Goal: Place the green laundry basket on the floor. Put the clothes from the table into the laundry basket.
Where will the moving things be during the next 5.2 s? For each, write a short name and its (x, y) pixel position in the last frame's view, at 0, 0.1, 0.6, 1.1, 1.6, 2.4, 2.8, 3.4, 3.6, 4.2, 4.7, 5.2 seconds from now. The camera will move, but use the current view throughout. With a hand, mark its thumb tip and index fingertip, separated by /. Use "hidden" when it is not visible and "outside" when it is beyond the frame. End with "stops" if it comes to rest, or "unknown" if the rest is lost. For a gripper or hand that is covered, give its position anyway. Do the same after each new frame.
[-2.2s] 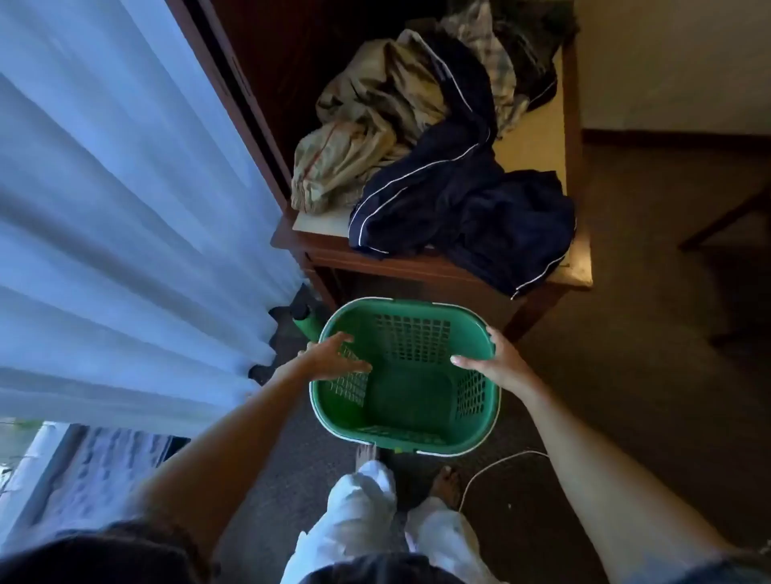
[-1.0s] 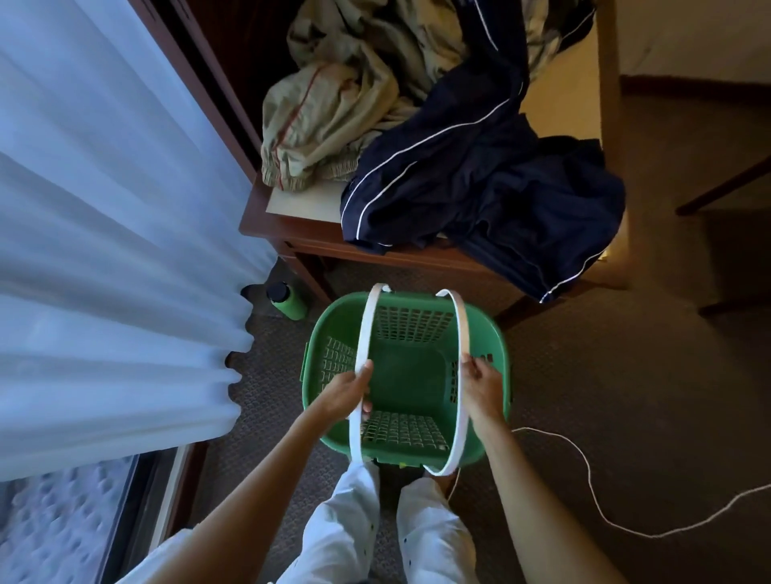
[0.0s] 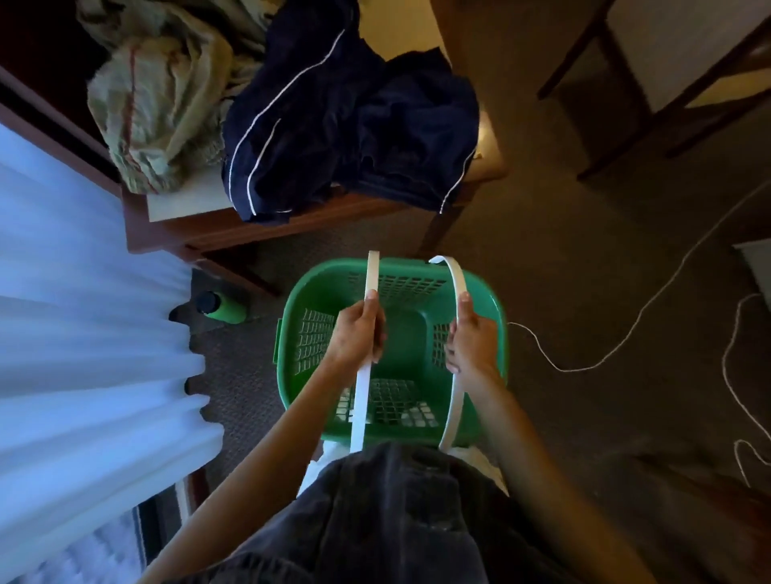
green laundry basket: (395, 355) (423, 358) (636, 351) (714, 228) (683, 38) outside outside outside outside outside outside outside
left hand: (370, 291)/(381, 323) (399, 294)/(407, 326) (605, 264)/(610, 294) (679, 156)/(690, 181) outside/(650, 12) outside outside outside outside outside outside outside
right hand: (466, 293)/(453, 327) (494, 299)/(478, 332) (699, 297)/(686, 321) outside/(761, 207) outside/(719, 13) outside outside outside outside outside outside outside

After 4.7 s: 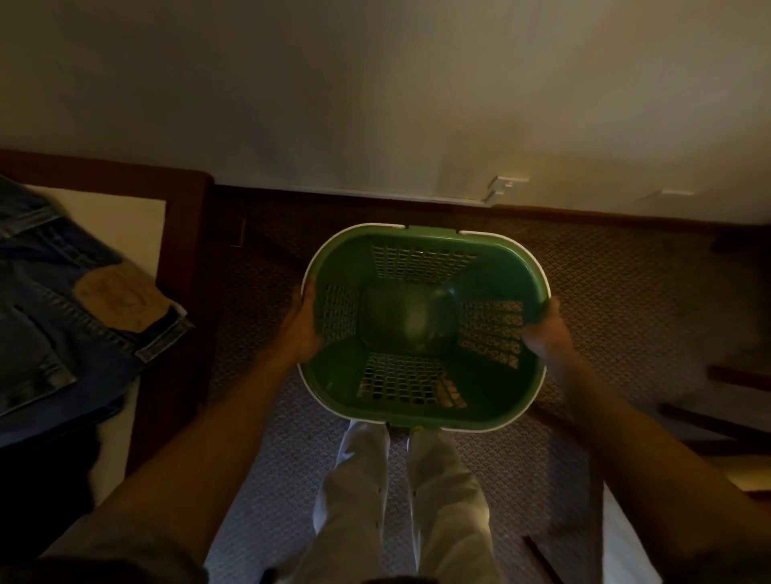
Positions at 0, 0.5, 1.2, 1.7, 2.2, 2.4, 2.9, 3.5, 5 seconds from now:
left hand: (336, 332)/(311, 273) (247, 349)/(222, 309) outside outside outside outside outside outside outside
right hand: (525, 331)/(545, 295) (296, 316)/(322, 250) outside outside outside outside outside outside outside

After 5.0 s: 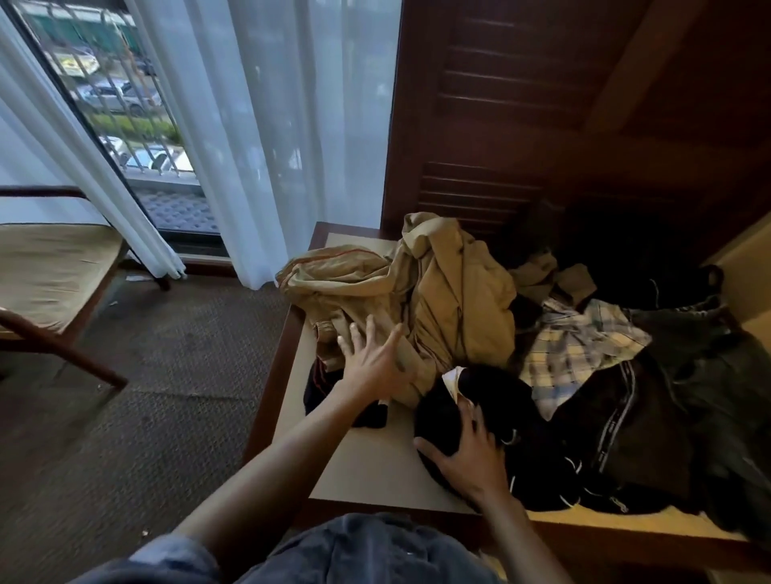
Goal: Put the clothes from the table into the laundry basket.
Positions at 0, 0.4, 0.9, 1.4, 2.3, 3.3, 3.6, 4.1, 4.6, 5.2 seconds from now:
navy track pants with white piping: (494, 440) (493, 445) (478, 431) (478, 431) (485, 427) (492, 449) (501, 451) (498, 453) (522, 471) outside
khaki pants with red stripes: (404, 307) (403, 310) (362, 340) (360, 351) (358, 391) (370, 400) (370, 398) (368, 401) (426, 393) outside
left hand: (418, 372)/(399, 326) (388, 364)/(398, 353) (351, 333)/(321, 287) (324, 357)/(325, 332) (383, 402)/(366, 347) (393, 425)/(374, 387) (403, 417)/(379, 380) (379, 441)/(385, 396) (438, 369)/(431, 353) outside
right hand: (420, 439)/(464, 400) (444, 387)/(463, 367) (400, 337)/(397, 326) (357, 434)/(342, 396) (443, 472)/(474, 392) (497, 370)/(527, 350) (439, 410)/(457, 379) (446, 438)/(461, 411) (531, 412)/(541, 460) outside

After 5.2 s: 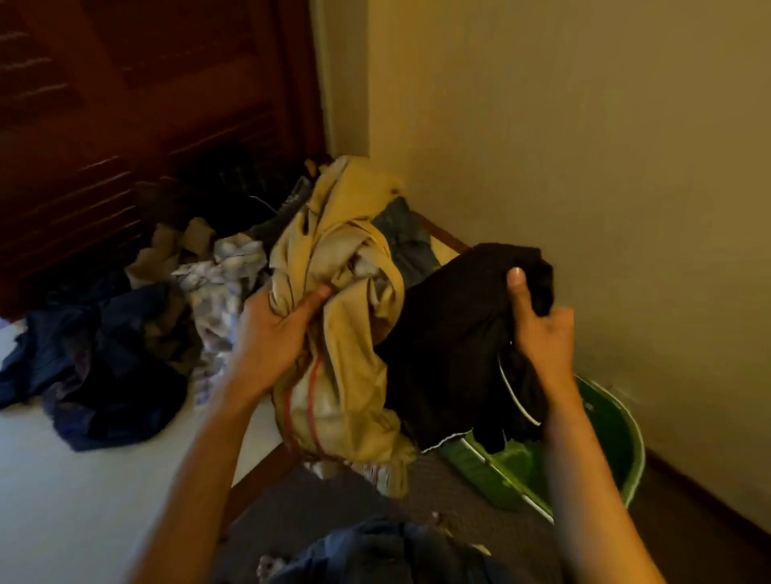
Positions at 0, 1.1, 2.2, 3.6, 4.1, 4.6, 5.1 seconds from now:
navy track pants with white piping: (464, 343) (587, 451) hidden hidden hidden hidden hidden
khaki pants with red stripes: (340, 319) (586, 353) (534, 444) hidden hidden hidden hidden
navy garment with purple patch: (96, 361) (96, 361) (96, 361) (88, 411) (115, 420) (90, 460) (91, 471)
left hand: (325, 285)/(319, 268) (599, 319)/(583, 297) (369, 392)/(360, 361) (58, 469)/(35, 457) (96, 456)/(113, 479) (26, 449)/(16, 427) (71, 524)/(90, 517)
right hand: (512, 274)/(505, 316) (664, 382)/(650, 384) (442, 365)/(435, 371) (127, 455)/(122, 455) (86, 389)/(78, 383) (131, 494)/(125, 500) (68, 442)/(65, 419)

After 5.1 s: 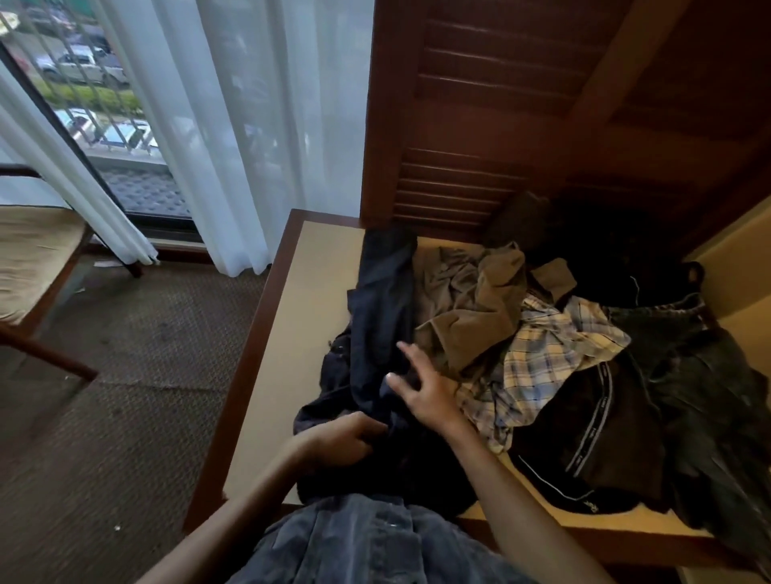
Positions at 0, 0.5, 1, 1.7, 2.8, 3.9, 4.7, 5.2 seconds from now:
navy garment with purple patch: (373, 403) (357, 430) (340, 425) (334, 411) (289, 385) (289, 385) (289, 385) (285, 414)
brown shorts: (472, 307) (472, 307) (472, 307) (447, 323) (424, 328) (399, 349) (392, 349) (371, 334)
plaid shirt: (548, 359) (548, 359) (548, 359) (548, 359) (548, 359) (510, 347) (563, 313) (563, 313)
left hand: (360, 448)/(375, 459) (367, 398)/(355, 402) (379, 429)/(354, 371) (349, 375)/(334, 331) (424, 358)/(415, 329) (400, 333)/(395, 314) (386, 357)/(383, 324) (312, 391)/(275, 373)
right hand: (389, 379)/(392, 354) (383, 394)/(381, 389) (381, 364)/(387, 356) (470, 366)/(460, 350) (495, 309)/(499, 300) (492, 389)/(486, 348) (373, 323)/(404, 294) (342, 400)/(372, 335)

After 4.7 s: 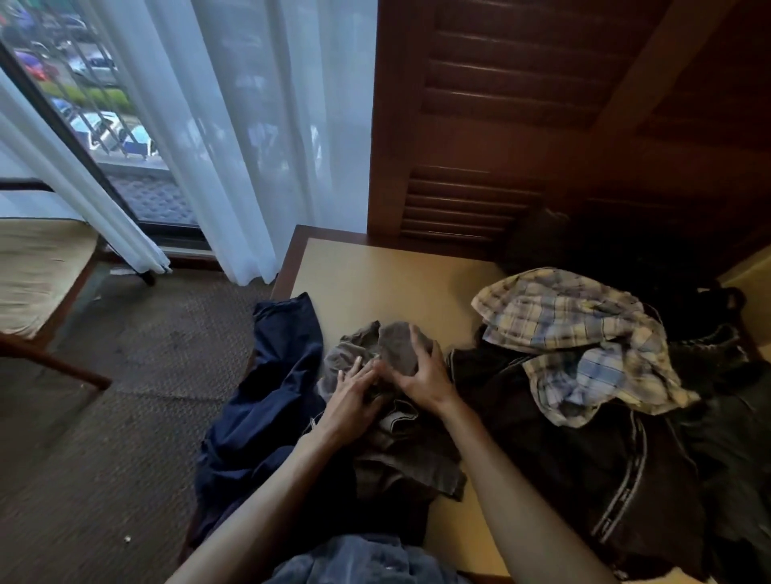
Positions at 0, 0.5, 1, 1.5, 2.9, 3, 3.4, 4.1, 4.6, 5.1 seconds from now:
navy garment with purple patch: (271, 427) (280, 459) (306, 443) (341, 429) outside outside outside outside outside outside
brown shorts: (392, 397) (380, 392) (394, 374) (480, 410) outside outside stops
left hand: (389, 394)/(386, 356) (307, 438)/(271, 409) (321, 437)/(313, 404) (375, 371)/(355, 394) outside outside unknown
right hand: (373, 364)/(408, 326) (340, 444)/(374, 370) (372, 384)/(390, 364) (513, 400)/(532, 382) outside outside outside outside outside outside

